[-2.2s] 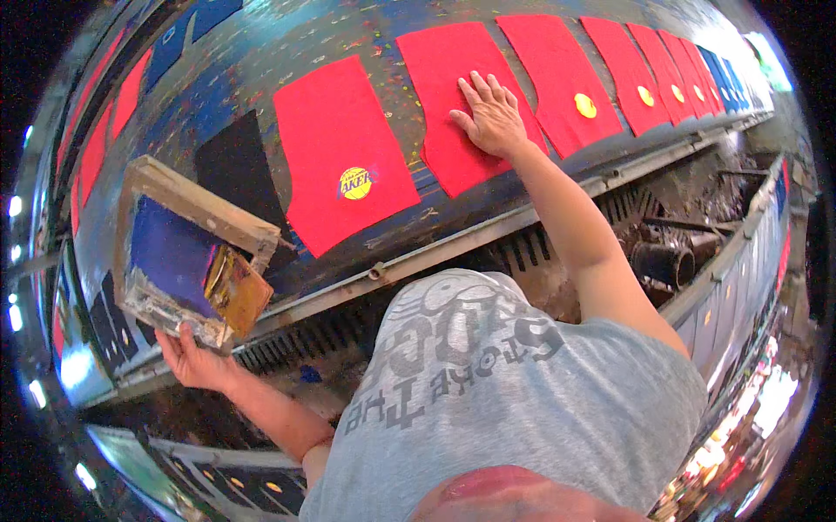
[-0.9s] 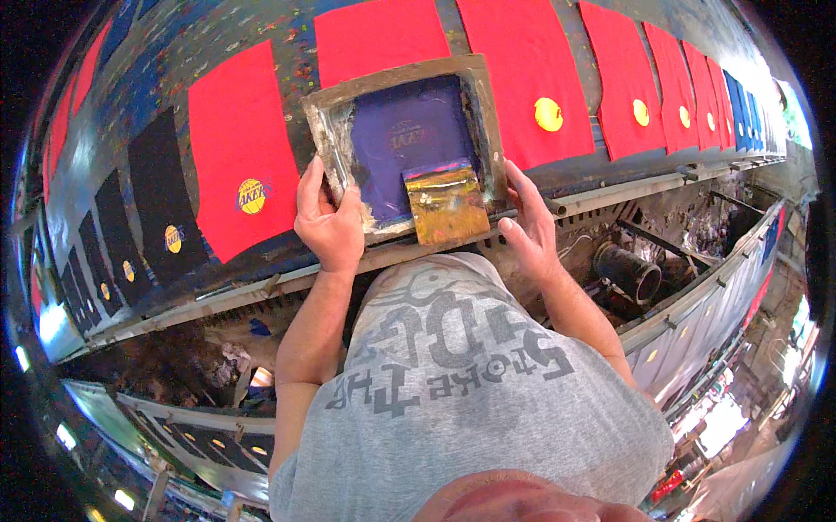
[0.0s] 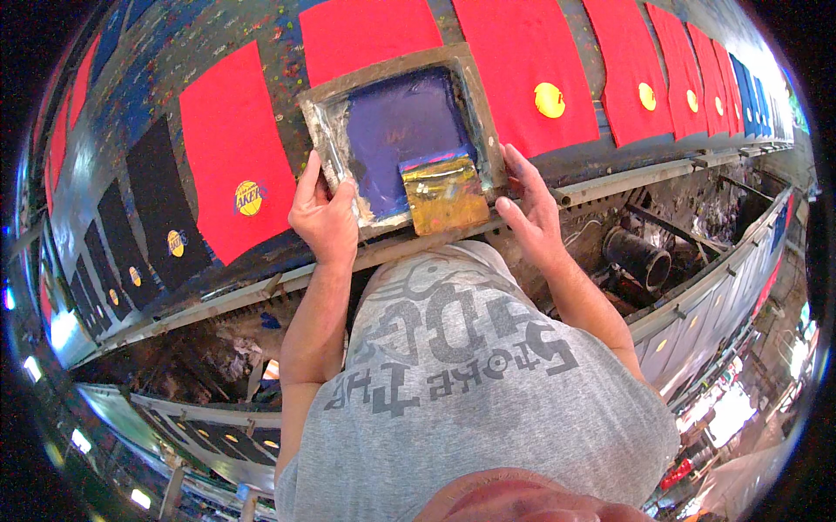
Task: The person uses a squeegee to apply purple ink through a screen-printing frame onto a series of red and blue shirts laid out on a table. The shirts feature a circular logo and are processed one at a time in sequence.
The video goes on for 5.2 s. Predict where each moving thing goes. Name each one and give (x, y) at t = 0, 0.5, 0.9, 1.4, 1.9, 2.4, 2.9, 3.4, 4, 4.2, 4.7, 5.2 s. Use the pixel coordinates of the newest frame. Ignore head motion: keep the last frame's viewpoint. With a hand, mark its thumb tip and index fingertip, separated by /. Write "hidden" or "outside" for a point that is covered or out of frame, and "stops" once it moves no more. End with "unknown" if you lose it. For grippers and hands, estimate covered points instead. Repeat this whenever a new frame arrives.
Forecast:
wooden screen-printing frame: (402, 140) (402, 137) (403, 140) (406, 140) (408, 140) (405, 140) (405, 140) (402, 136) (401, 139) (400, 140) (217, 214) (194, 221)
yellow ink-stained squeegee: (444, 194) (437, 181) (416, 157) (410, 174) (408, 94) (415, 146) (427, 141) (432, 194) (436, 198) (438, 202) (275, 280) (248, 281)
left hand: (348, 178)/(315, 152) (350, 176)/(319, 148) (343, 175)/(333, 144) (332, 177)/(339, 143) (328, 180)/(337, 143) (328, 176)/(336, 143) (327, 179)/(333, 147) (346, 177)/(324, 146) (344, 184)/(321, 159) (342, 188)/(313, 167) (202, 299)/(170, 299) (192, 299)/(165, 299)
right hand: (495, 203)/(506, 149) (462, 218)/(438, 193) (446, 160)/(415, 151) (437, 197)/(399, 182) (443, 101)/(402, 91) (455, 148)/(418, 136) (469, 146)/(430, 146) (455, 230)/(436, 209) (382, 28)/(387, 38) (390, 23)/(392, 38) (461, 14)/(449, 7) (572, 88)/(589, 54)

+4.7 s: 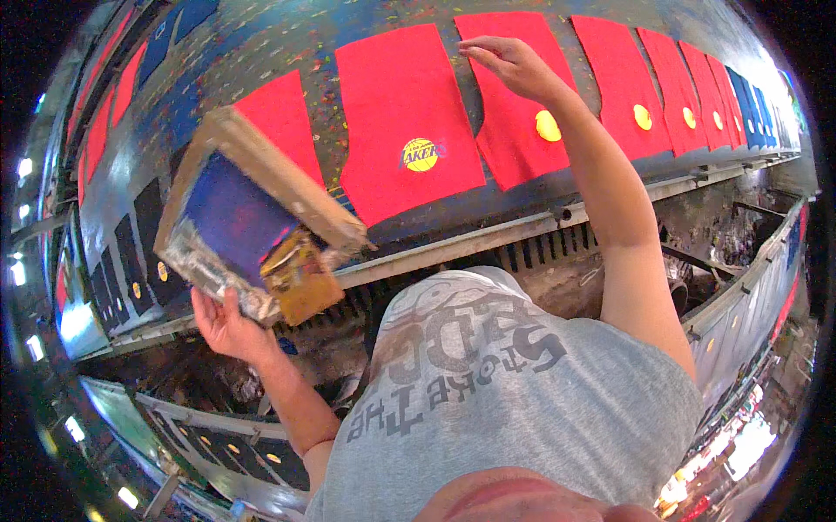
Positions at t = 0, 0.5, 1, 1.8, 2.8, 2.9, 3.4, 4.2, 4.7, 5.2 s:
wooden screen-printing frame: (253, 217) (231, 221) (230, 246) (287, 225) (545, 131) (543, 133) (541, 134) (534, 134) (542, 135) (543, 133)
yellow ink-stained squeegee: (300, 277) (275, 277) (289, 289) (374, 269) (577, 179) (577, 179) (577, 179) (575, 162) (568, 167) (538, 93)
left hand: (229, 290)/(198, 285) (219, 292)/(192, 288) (231, 325)/(199, 333) (284, 316)/(236, 319) (495, 166)/(468, 133) (495, 166)/(468, 135) (491, 166)/(463, 138) (488, 157)/(467, 131) (491, 147)/(477, 128) (493, 146)/(479, 128)
right hand: (470, 53)/(461, 48) (569, 113)/(582, 81) (491, 113)/(489, 66) (483, 119)/(475, 74) (627, 188)/(614, 156) (626, 188)/(612, 156) (622, 189)/(609, 155) (601, 175)/(582, 152) (593, 189)/(576, 169) (566, 102)/(547, 82)

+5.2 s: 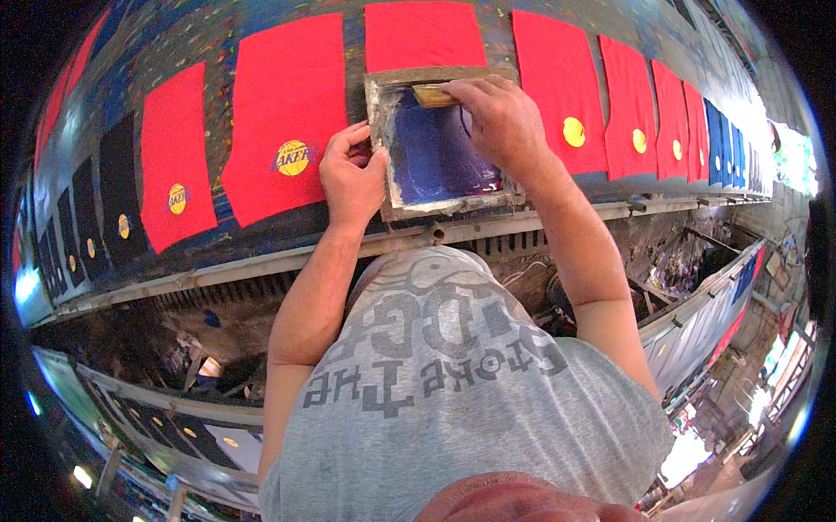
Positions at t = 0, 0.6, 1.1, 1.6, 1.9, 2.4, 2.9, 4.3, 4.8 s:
wooden screen-printing frame: (441, 140) (444, 143) (440, 142) (442, 142) (443, 142) (437, 140) (433, 139) (227, 186) (255, 154)
yellow ink-stained squeegee: (438, 95) (449, 189) (463, 154) (440, 99) (437, 137) (470, 179) (481, 188) (274, 249) (305, 233)
left hand: (381, 150)/(369, 130) (382, 149)/(368, 129) (378, 150)/(364, 130) (379, 149)/(364, 130) (376, 150)/(362, 129) (372, 150)/(359, 131) (378, 163)/(356, 134) (200, 260)/(169, 252) (215, 232)/(183, 219)
right hand: (471, 108)/(450, 83) (480, 201)/(457, 182) (491, 172)/(466, 151) (474, 106)/(449, 91) (471, 139)/(444, 130) (490, 200)/(473, 184) (491, 138)/(483, 111) (539, 64)/(533, 52) (527, 160)/(542, 131)

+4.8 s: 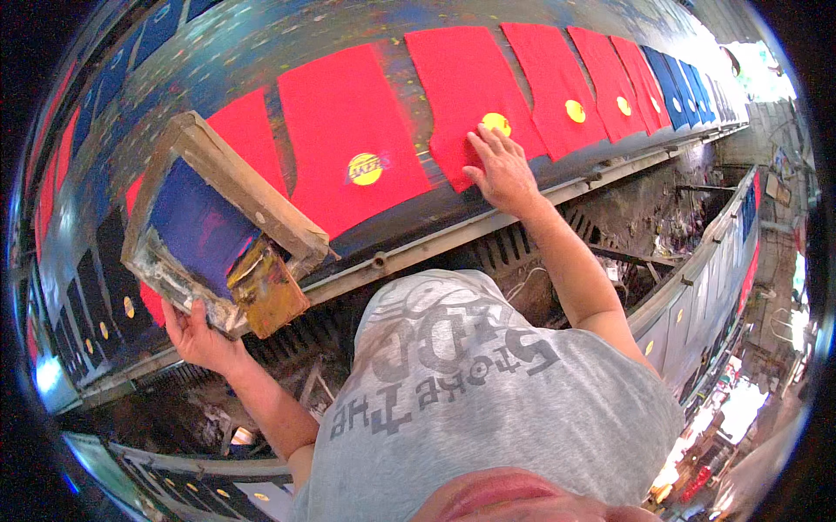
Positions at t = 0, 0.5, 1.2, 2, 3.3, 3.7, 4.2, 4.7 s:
wooden screen-printing frame: (217, 227) (367, 164) (459, 138) (482, 137) (474, 141) (480, 138) stops
yellow ink-stained squeegee: (266, 287) (423, 228) (501, 192) (518, 183) (512, 177) (522, 176) (474, 132) (488, 161)
left hand: (196, 299)/(168, 292) (314, 230)/(274, 214) (402, 193)/(365, 170) (434, 177)/(405, 151) (434, 174)/(407, 148) (430, 164)/(412, 144) (434, 157)/(416, 137) (436, 157)/(415, 131)
right hand: (465, 168)/(472, 134) (514, 207)/(507, 167) (552, 199)/(543, 151) (567, 190)/(561, 150) (547, 183)/(529, 161) (554, 192)/(537, 171) (506, 141)/(488, 122) (517, 169)/(497, 153)

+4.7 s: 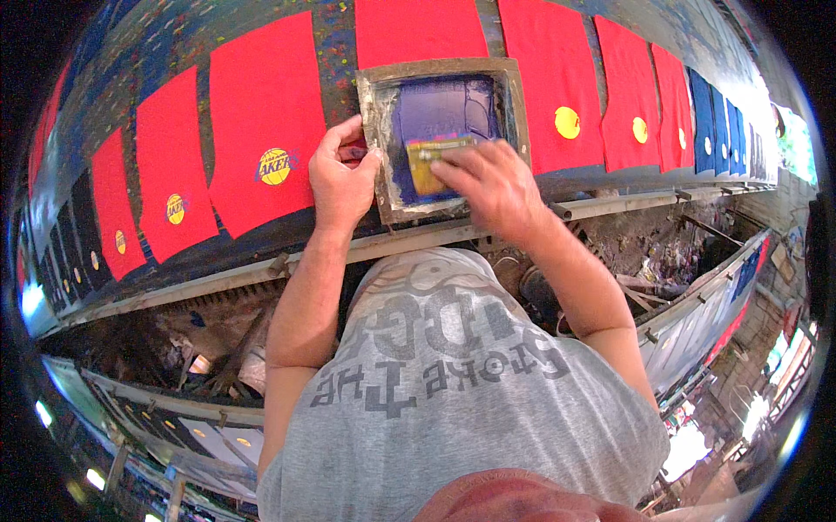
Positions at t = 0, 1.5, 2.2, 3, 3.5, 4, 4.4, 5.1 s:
wooden screen-printing frame: (443, 137) (443, 136) (440, 137) (434, 132) (434, 136) (437, 136) (265, 169) (235, 172)
yellow ink-stained squeegee: (439, 164) (448, 187) (446, 134) (456, 191) (464, 195) (467, 200) (329, 251) (292, 252)
left hand: (378, 152)/(361, 118) (377, 154)/(372, 114) (374, 153)/(368, 114) (376, 158)/(350, 130) (372, 163)/(350, 141) (371, 178)/(343, 156) (223, 251)/(190, 238) (200, 256)/(172, 245)
right hand: (463, 186)/(440, 164) (475, 205)/(452, 187) (488, 135)/(460, 133) (488, 212)/(477, 182) (442, 13)/(423, 32) (445, 7)/(423, 30) (473, 22)/(451, 18) (557, 79)/(582, 47)

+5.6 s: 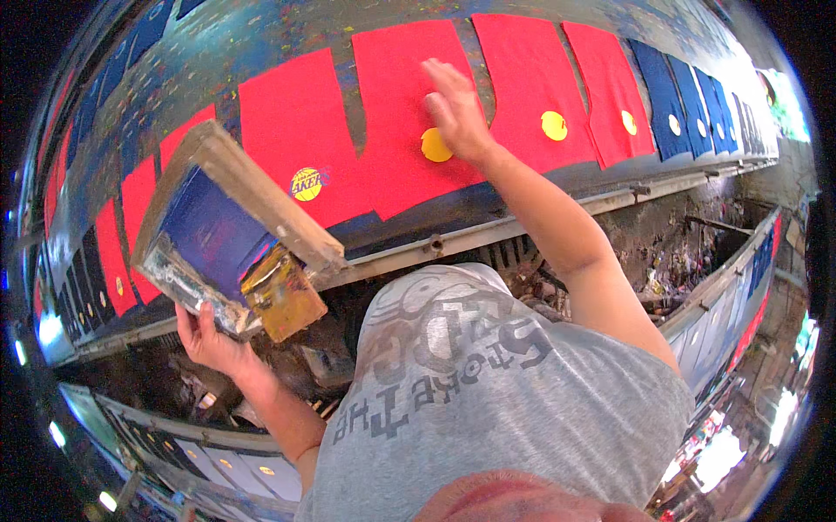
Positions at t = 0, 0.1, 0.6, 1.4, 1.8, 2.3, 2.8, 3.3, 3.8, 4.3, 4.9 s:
wooden screen-printing frame: (230, 230) (254, 218) (440, 149) stops
yellow ink-stained squeegee: (282, 292) (311, 279) (471, 204) (474, 201) (474, 201) (467, 192) (432, 127) (454, 202) (458, 151) (429, 126) (449, 138)
left hand: (208, 302)/(182, 292) (225, 286)/(195, 277) (379, 185)/(358, 159) (384, 187)/(356, 161) (386, 186)/(358, 161) (387, 184)/(362, 159) (382, 170)/(367, 155) stops
right hand: (423, 102)/(427, 66) (462, 105)/(457, 73) (530, 209)/(528, 167) (526, 218)/(527, 169) (514, 219)/(520, 176) (492, 219)/(475, 194) (468, 130)/(441, 114) (491, 212)/(459, 194) (492, 161)/(466, 145) (466, 136)/(442, 122) (485, 140)/(460, 128)

